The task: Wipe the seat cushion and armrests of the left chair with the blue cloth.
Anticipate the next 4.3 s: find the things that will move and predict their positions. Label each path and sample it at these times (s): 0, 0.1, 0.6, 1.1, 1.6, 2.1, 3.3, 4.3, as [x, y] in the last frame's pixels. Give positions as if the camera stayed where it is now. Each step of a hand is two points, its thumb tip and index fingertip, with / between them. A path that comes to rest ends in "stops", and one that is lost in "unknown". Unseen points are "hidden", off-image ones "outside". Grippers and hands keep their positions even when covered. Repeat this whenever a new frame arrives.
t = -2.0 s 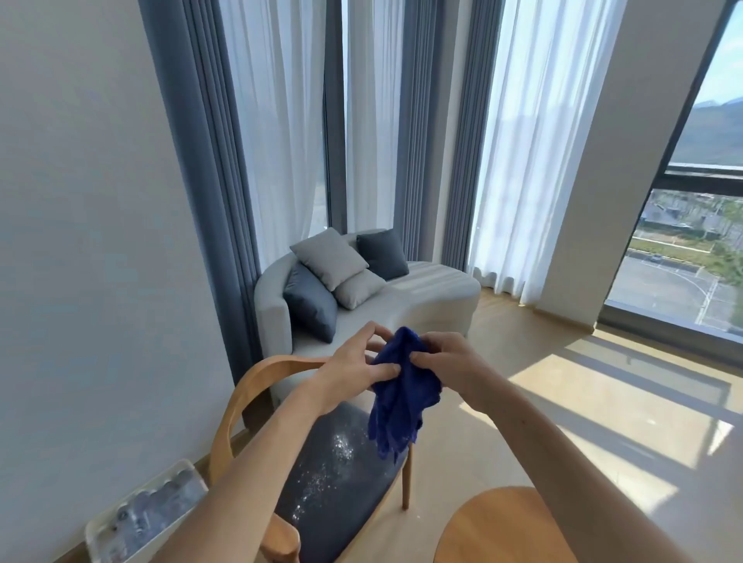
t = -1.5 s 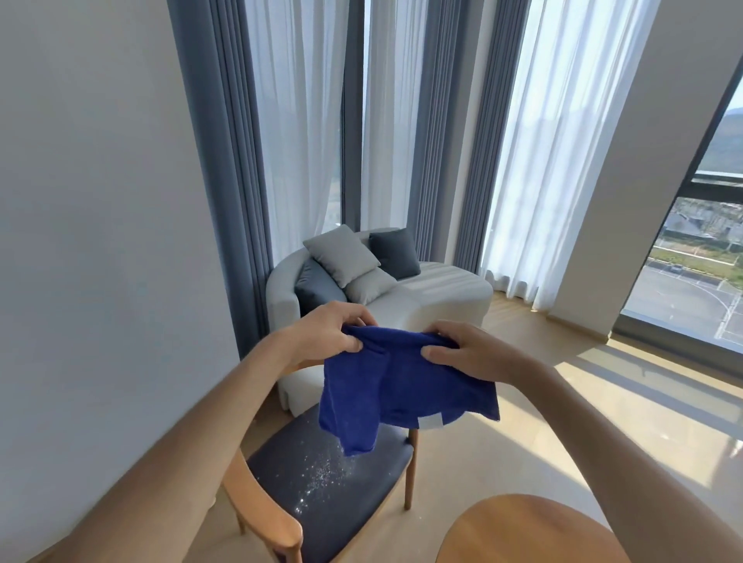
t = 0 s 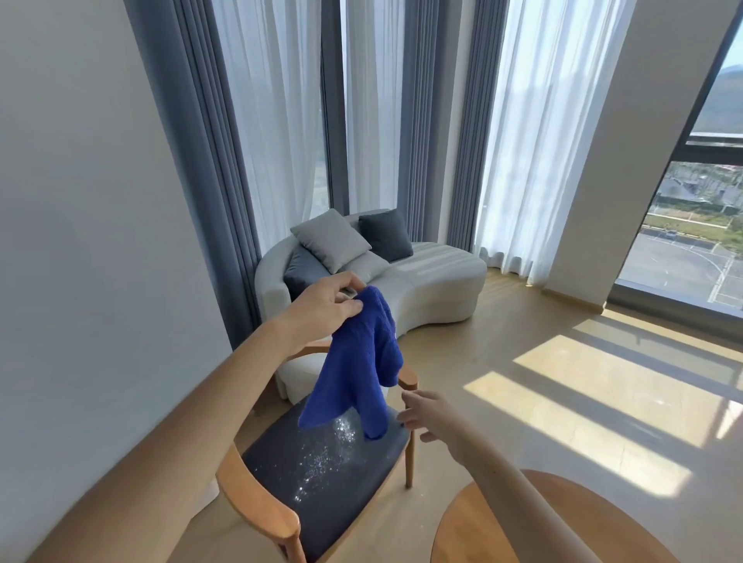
blue cloth: [358, 362] [360, 360] [369, 367] [365, 377] [368, 393] [362, 389] [364, 372] [300, 391]
left hand: [359, 300]/[371, 298] [360, 297]/[372, 296] [353, 299]/[363, 291] [323, 307]/[335, 302] [319, 307]/[328, 309] [323, 330]/[324, 320] [344, 332]/[359, 335] [280, 356]/[280, 341]
right hand: [404, 391]/[400, 402] [402, 379]/[397, 388] [380, 383]/[376, 379] [399, 369]/[406, 364] [409, 354]/[414, 344] [416, 351]/[406, 336] [352, 348]/[366, 329] [296, 405]/[302, 366]

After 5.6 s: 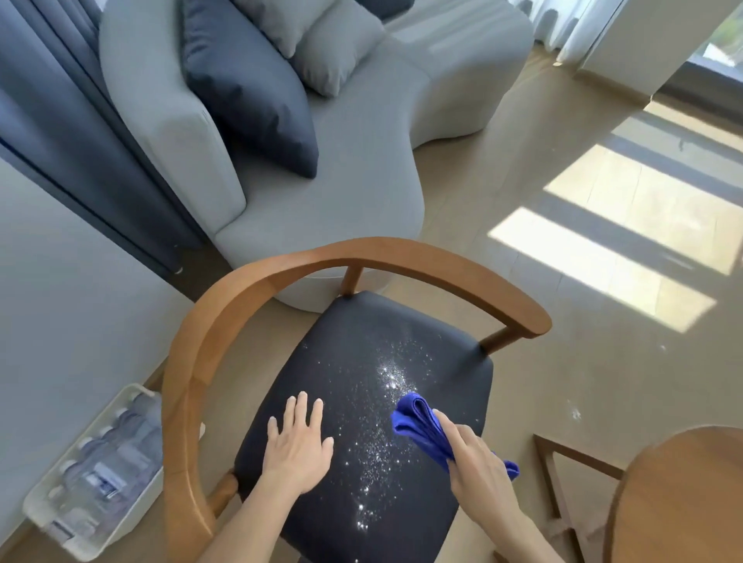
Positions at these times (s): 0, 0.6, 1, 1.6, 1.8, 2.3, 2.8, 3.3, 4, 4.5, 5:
blue cloth: [430, 433] [420, 337] [411, 345] [358, 486] [370, 468] [440, 367] [418, 399] [357, 537] [464, 363] [362, 491] [439, 345]
left hand: [329, 431]/[316, 392] [326, 413]/[318, 378] [325, 414]/[319, 379] [308, 414]/[317, 380] [308, 414]/[316, 380] [313, 421]/[313, 386] [309, 434]/[313, 397] [306, 436]/[312, 400] [308, 437]/[312, 401] [309, 439]/[312, 403] [306, 442]/[291, 406]
right hand: [461, 455]/[436, 402] [429, 363]/[422, 329] [417, 368]/[406, 339] [373, 485]/[353, 486] [389, 458]/[367, 464] [459, 380]/[442, 357] [428, 426]/[417, 392] [374, 526]/[354, 530] [476, 388]/[472, 356] [389, 507]/[360, 484] [450, 365]/[442, 339]

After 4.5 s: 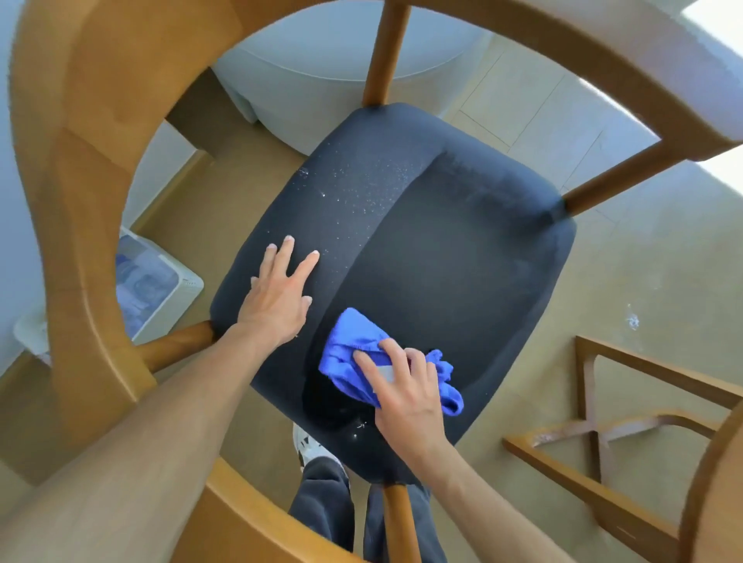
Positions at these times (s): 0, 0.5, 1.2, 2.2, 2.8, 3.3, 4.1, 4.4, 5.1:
blue cloth: [369, 362] [506, 187] [282, 263] [254, 218] [404, 162] [264, 286] [439, 188] [427, 225] [358, 357]
left hand: [304, 292]/[311, 247] [301, 295]/[282, 247] [253, 292]/[254, 266] [373, 340]/[373, 295] [367, 334]/[376, 279] unknown
right hand: [403, 385]/[368, 354] [519, 217]/[514, 177] [310, 296]/[279, 264] [281, 242]/[257, 223] [427, 184]/[405, 151] [294, 312]/[257, 295] [471, 215]/[443, 186] [436, 258]/[424, 223] [415, 348]/[404, 321]

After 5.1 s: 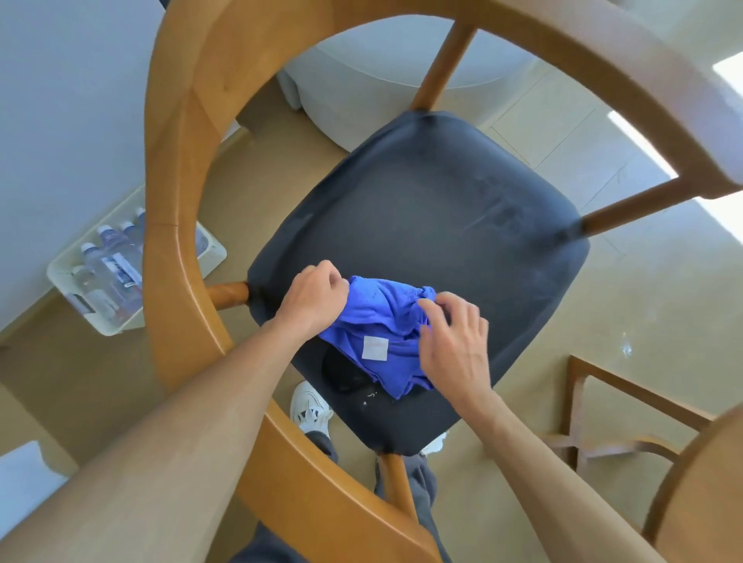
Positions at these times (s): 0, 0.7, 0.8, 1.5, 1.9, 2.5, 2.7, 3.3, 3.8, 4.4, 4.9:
blue cloth: [381, 331] [402, 314] [416, 300] [511, 181] [531, 172] [535, 189] [511, 214] [421, 286] [406, 285] [518, 242] [379, 321]
left hand: [337, 278]/[339, 282] [391, 287]/[381, 272] [411, 278]/[406, 260] [494, 117]/[482, 122] [493, 131]/[530, 134] [473, 176]/[491, 151] [469, 192]/[488, 164] [376, 317]/[405, 290] [314, 277]/[327, 252] [344, 294]/[338, 248] [304, 277]/[332, 249]
right hand: [432, 331]/[427, 306] [444, 305]/[432, 248] [461, 289]/[429, 222] [571, 150]/[576, 155] [547, 164]/[560, 143] [578, 222]/[579, 158] [540, 249]/[531, 187] [456, 354]/[447, 313] [405, 320]/[388, 284] [529, 267]/[518, 235] [387, 352]/[373, 326]

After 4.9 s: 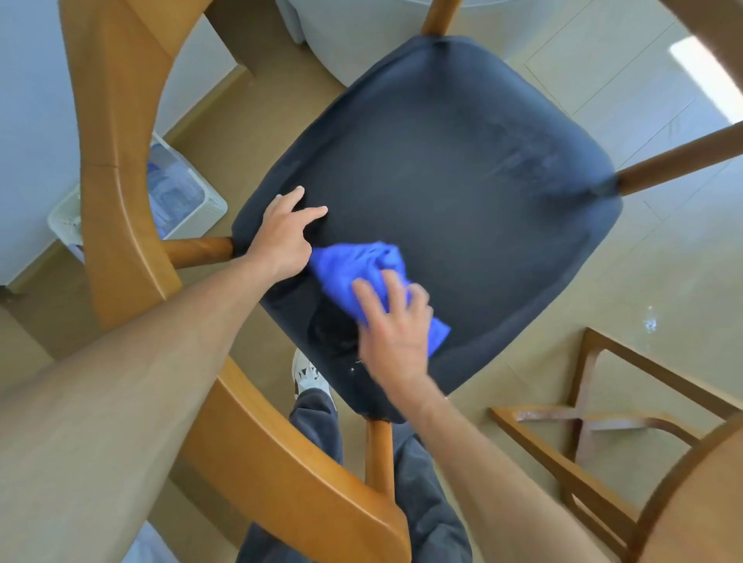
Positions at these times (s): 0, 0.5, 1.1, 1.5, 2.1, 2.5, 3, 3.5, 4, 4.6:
blue cloth: [369, 284] [367, 385] [504, 218] [336, 352] [555, 248] [575, 243] [404, 363] [490, 271] [589, 163] [404, 116]
left hand: [287, 232]/[320, 203] [297, 246]/[321, 213] [298, 251]/[323, 218] [288, 248]/[323, 216] [386, 266]/[372, 209] [386, 269]/[371, 210] [382, 280]/[378, 220] [400, 295]/[402, 225] [401, 317]/[400, 238] [394, 342]/[393, 253]
right hand: [376, 317]/[362, 289] [380, 392]/[359, 399] [498, 243]/[507, 218] [349, 367]/[331, 362] [582, 269]/[572, 242] [577, 270]/[584, 243] [408, 387]/[401, 364] [509, 299]/[502, 275] [593, 166]/[618, 153] [435, 153]/[422, 129]

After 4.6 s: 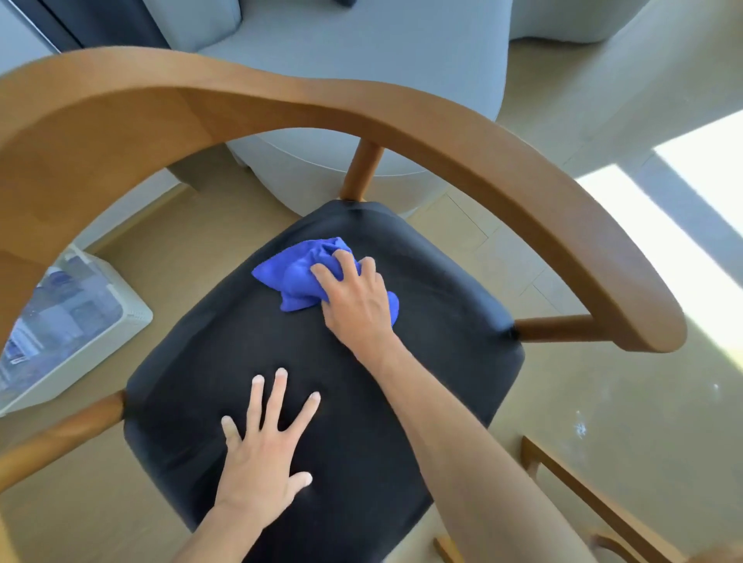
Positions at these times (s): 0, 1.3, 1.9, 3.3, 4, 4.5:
blue cloth: [317, 275] [164, 390] [334, 263] [428, 293] [444, 320] [269, 459]
left hand: [302, 520]/[307, 406] [295, 468]/[299, 409] [315, 505]/[272, 444] [260, 400]/[210, 366] [262, 401]/[213, 364] [202, 399]/[216, 362]
right hand: [347, 309]/[335, 287] [200, 411]/[169, 400] [329, 277]/[340, 250] [433, 320]/[440, 290] [458, 343]/[454, 316] [273, 494]/[255, 470]

